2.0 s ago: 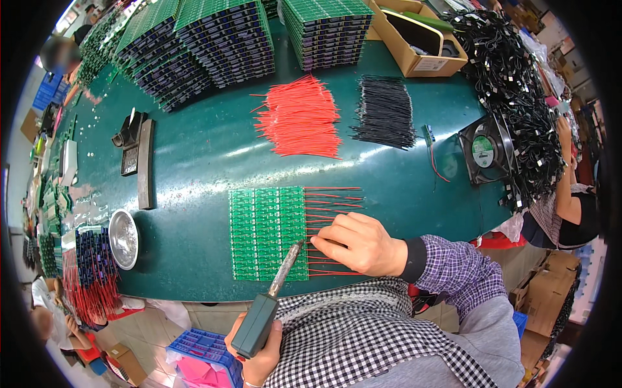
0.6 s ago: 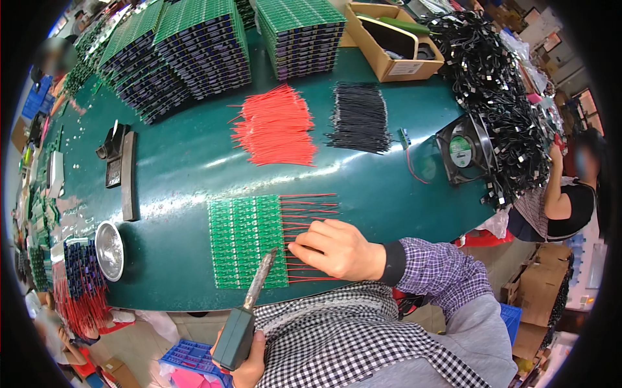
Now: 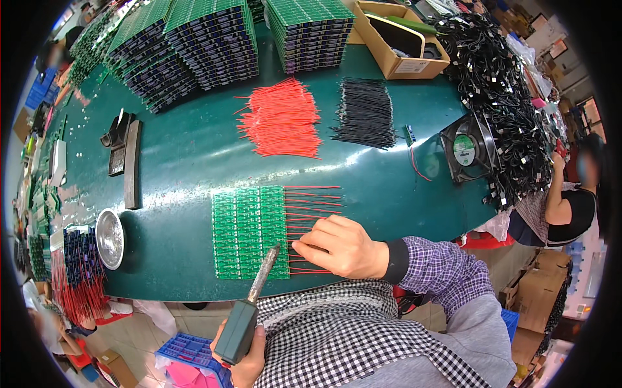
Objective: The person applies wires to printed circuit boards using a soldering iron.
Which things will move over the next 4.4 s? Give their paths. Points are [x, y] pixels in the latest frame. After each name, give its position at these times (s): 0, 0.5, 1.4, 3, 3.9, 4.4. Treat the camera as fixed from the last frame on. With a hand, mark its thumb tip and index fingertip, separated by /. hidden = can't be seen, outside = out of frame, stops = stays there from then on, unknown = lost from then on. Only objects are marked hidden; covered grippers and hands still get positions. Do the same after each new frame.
dark green soldering gun: [244, 314] [247, 313] [245, 317] [247, 316] [243, 317] [230, 314]
right hand: [315, 256]/[302, 244] [313, 255]/[302, 245] [313, 258]/[300, 250] [311, 258]/[300, 248] [309, 257]/[301, 248] [322, 259]/[315, 250]

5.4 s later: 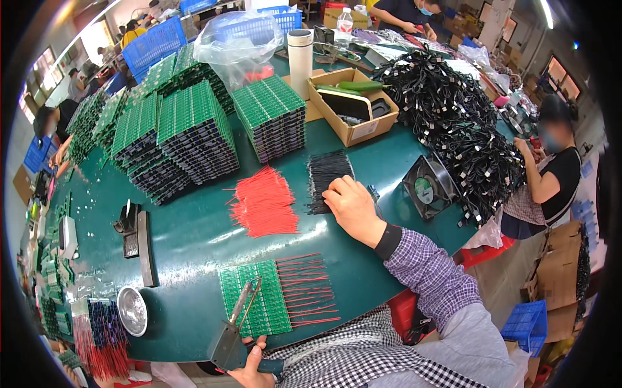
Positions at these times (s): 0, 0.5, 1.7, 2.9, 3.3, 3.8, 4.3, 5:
dark green soldering gun: [231, 335] [236, 334] [232, 333] [245, 335] [244, 339] [242, 342] [238, 341] [238, 351]
small bunch of short black wires: hidden hidden hidden hidden hidden [322, 185] [317, 214] [287, 298]
left hand: [261, 349]/[253, 335] [267, 354]/[260, 338] [262, 351]/[253, 340] [275, 349]/[263, 340] [273, 352]/[266, 343] [274, 358]/[263, 347] [261, 355]/[255, 345] [262, 372]/[245, 352]
right hand: [329, 201]/[327, 198] [328, 198]/[329, 197] [329, 191]/[326, 189] [329, 187]/[328, 187] [326, 189]/[324, 187] [327, 187]/[324, 185] [325, 218]/[318, 217] [299, 300]/[289, 297]

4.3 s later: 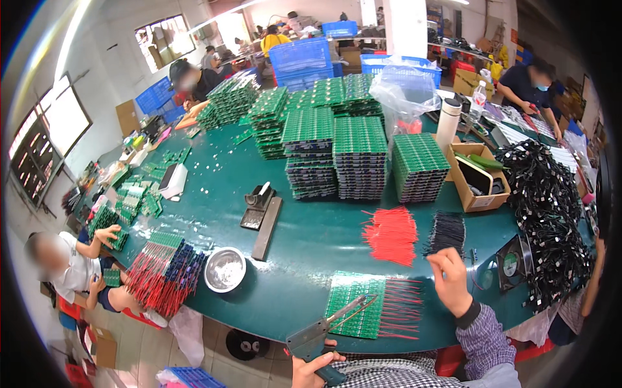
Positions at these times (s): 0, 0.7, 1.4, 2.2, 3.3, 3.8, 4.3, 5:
dark green soldering gun: [316, 335] [311, 343] [302, 380] [318, 377] [311, 380] [319, 375] stops
small bunch of short black wires: [431, 257] [381, 314] [387, 327] stops
left hand: [329, 354]/[329, 344] [324, 367]/[314, 347] outside/[299, 378] outside/[315, 380] outside/[304, 382] outside/[318, 379] stops
right hand: [435, 263]/[431, 259] [388, 319]/[385, 313] [391, 337]/[385, 326] stops

